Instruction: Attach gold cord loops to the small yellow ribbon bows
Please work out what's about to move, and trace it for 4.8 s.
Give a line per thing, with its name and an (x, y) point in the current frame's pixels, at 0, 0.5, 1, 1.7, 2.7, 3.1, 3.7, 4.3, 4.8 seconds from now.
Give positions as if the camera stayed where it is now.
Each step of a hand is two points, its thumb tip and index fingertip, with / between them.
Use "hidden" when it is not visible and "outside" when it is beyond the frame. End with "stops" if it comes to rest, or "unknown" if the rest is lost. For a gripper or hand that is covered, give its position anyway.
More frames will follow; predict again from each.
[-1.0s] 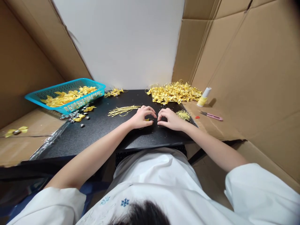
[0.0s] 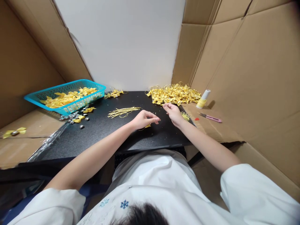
small yellow ribbon bow with gold cord loop: (148, 126) (148, 126) hidden hidden (147, 124) (147, 124) (144, 125) (145, 122) (147, 112)
left hand: (161, 120)/(158, 123) (161, 123)/(160, 125) (161, 123)/(160, 125) (161, 123)/(159, 125) (148, 108)/(148, 110) (145, 109)/(146, 111) (144, 118)/(144, 117) (147, 119)/(145, 120) (145, 110)/(144, 113)
right hand: (162, 104)/(161, 108) (158, 111)/(159, 113) (157, 118)/(157, 119) (156, 121)/(156, 121) (197, 107)/(198, 106) (152, 120)/(150, 120) (147, 121)/(147, 122) (148, 112)/(148, 114) (147, 113)/(148, 116)

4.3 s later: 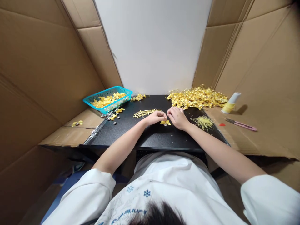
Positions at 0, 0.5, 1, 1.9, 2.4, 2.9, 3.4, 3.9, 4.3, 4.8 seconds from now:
small yellow ribbon bow with gold cord loop: (165, 122) (167, 113) (169, 121) (167, 119) (167, 119) (169, 121) stops
left hand: (167, 120)/(165, 121) (166, 111)/(165, 114) (169, 118)/(168, 118) (169, 115)/(168, 115) (169, 118)/(168, 118) stops

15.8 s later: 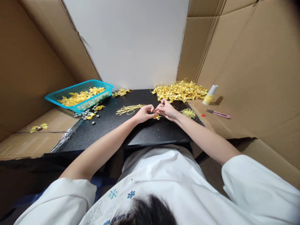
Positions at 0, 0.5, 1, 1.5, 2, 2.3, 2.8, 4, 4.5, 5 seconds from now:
small yellow ribbon bow with gold cord loop: (157, 117) (158, 121) (160, 123) stops
pink-handled thread snips: (218, 114) (218, 114) (217, 109) (168, 121) (167, 122) (167, 121) (166, 121) (165, 120) (205, 111) (214, 114)
left hand: (159, 116)/(151, 113) (158, 119)/(158, 119) (160, 122)/(161, 121) (160, 123)/(162, 121) (159, 123)/(161, 121) (160, 123)/(161, 121) (159, 123)/(161, 120) (159, 123)/(162, 120) (162, 111)/(163, 112) (169, 112)/(170, 112)
right hand: (155, 107)/(162, 104) (184, 106)/(185, 104) (215, 109)/(215, 112) (168, 121)/(169, 124) (167, 121)/(170, 124) (167, 121)/(170, 124) (166, 121)/(170, 124) (166, 119)/(169, 123) (205, 111)/(205, 113) (205, 113)/(206, 110)

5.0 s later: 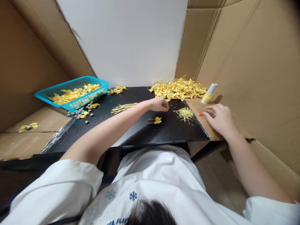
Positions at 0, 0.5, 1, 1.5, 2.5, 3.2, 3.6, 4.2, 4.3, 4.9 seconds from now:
small yellow ribbon bow with gold cord loop: (157, 120) (158, 120) (152, 109) stops
left hand: (166, 111)/(168, 111) (147, 120)/(147, 120) (155, 114)/(150, 113) (150, 111)/(147, 116) (151, 113)/(148, 116) (152, 115)/(148, 118) (151, 111)/(148, 116) (151, 113)/(148, 116) (151, 113)/(148, 116) (150, 110)/(148, 117)
right hand: (203, 113)/(204, 110) (159, 117)/(158, 119) (155, 107)/(154, 109) (154, 112)/(156, 113) stops

